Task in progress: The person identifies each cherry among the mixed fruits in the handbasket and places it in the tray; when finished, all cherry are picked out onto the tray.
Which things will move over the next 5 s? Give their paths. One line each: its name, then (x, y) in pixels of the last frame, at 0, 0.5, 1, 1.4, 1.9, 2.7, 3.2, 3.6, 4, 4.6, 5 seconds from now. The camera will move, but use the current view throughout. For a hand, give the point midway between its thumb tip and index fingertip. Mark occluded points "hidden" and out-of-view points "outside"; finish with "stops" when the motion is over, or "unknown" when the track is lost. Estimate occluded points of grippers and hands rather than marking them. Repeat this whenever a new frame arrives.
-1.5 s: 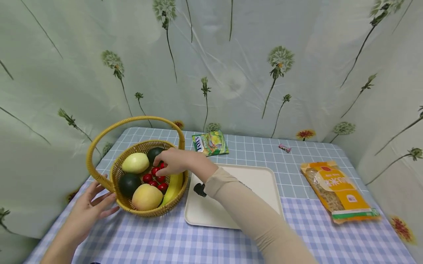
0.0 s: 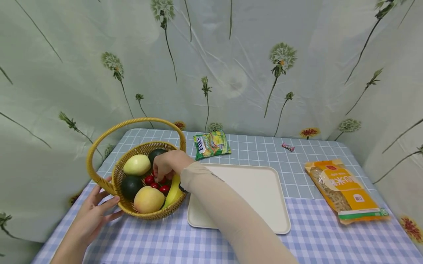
red cherry with stem: hidden hidden hidden hidden (176, 170) (204, 176) (202, 180) (200, 182) stops
right hand: (155, 183) (157, 185) (156, 182) (161, 178) (172, 174) (202, 180) (200, 185) (198, 186) (198, 186) (197, 186) (196, 183)

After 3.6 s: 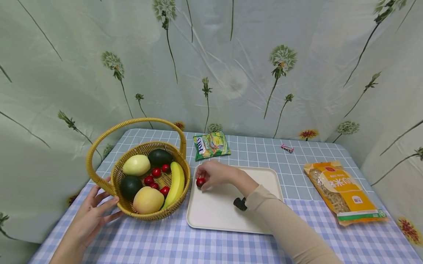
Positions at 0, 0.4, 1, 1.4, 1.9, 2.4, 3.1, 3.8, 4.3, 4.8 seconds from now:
right hand: (198, 187) (198, 187) (197, 187) (196, 184) (193, 169) (172, 168) (152, 174) (153, 176) (154, 181) (157, 182)

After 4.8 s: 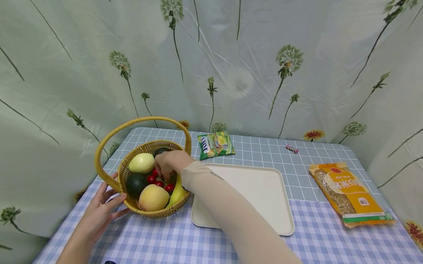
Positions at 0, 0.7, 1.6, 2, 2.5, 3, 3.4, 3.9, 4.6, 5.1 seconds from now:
red cherry with stem: hidden hidden (173, 171) (193, 167) (215, 170) (220, 177) (218, 181) stops
right hand: (162, 181) (164, 180) (170, 174) (191, 171) (212, 173) (217, 181) (216, 185) stops

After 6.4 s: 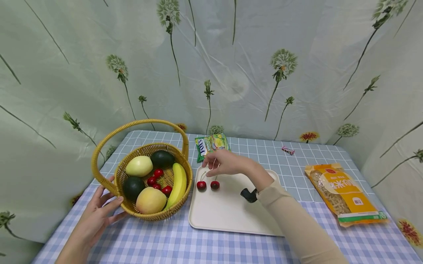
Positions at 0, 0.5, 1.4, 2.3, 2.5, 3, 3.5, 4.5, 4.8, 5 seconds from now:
red cherry with stem: (158, 173) (158, 173) hidden (158, 177) (161, 179) (163, 181) (166, 176) (174, 167) (186, 165) (195, 164)
right hand: (203, 174) (172, 170) (148, 174) (154, 179) (158, 180) (162, 182) (162, 185) (169, 174) (182, 170) (192, 168)

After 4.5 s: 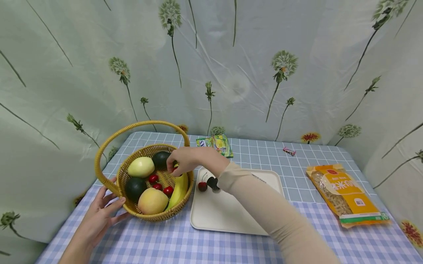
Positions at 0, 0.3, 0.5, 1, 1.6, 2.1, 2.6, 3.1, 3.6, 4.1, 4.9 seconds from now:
red cherry with stem: (175, 168) (187, 166) (197, 165) (220, 166) (230, 181) (229, 184) stops
right hand: (170, 175) (183, 170) (193, 169) (216, 169) (227, 182) (226, 186) stops

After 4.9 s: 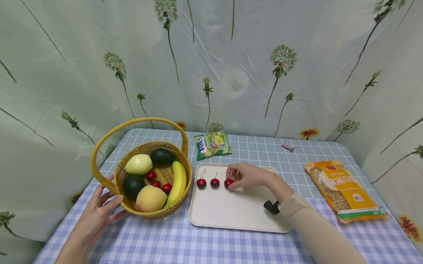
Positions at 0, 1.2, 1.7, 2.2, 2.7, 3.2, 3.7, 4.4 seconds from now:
right hand: (228, 185) (171, 171) (148, 170) (147, 174) (146, 179) (149, 181) stops

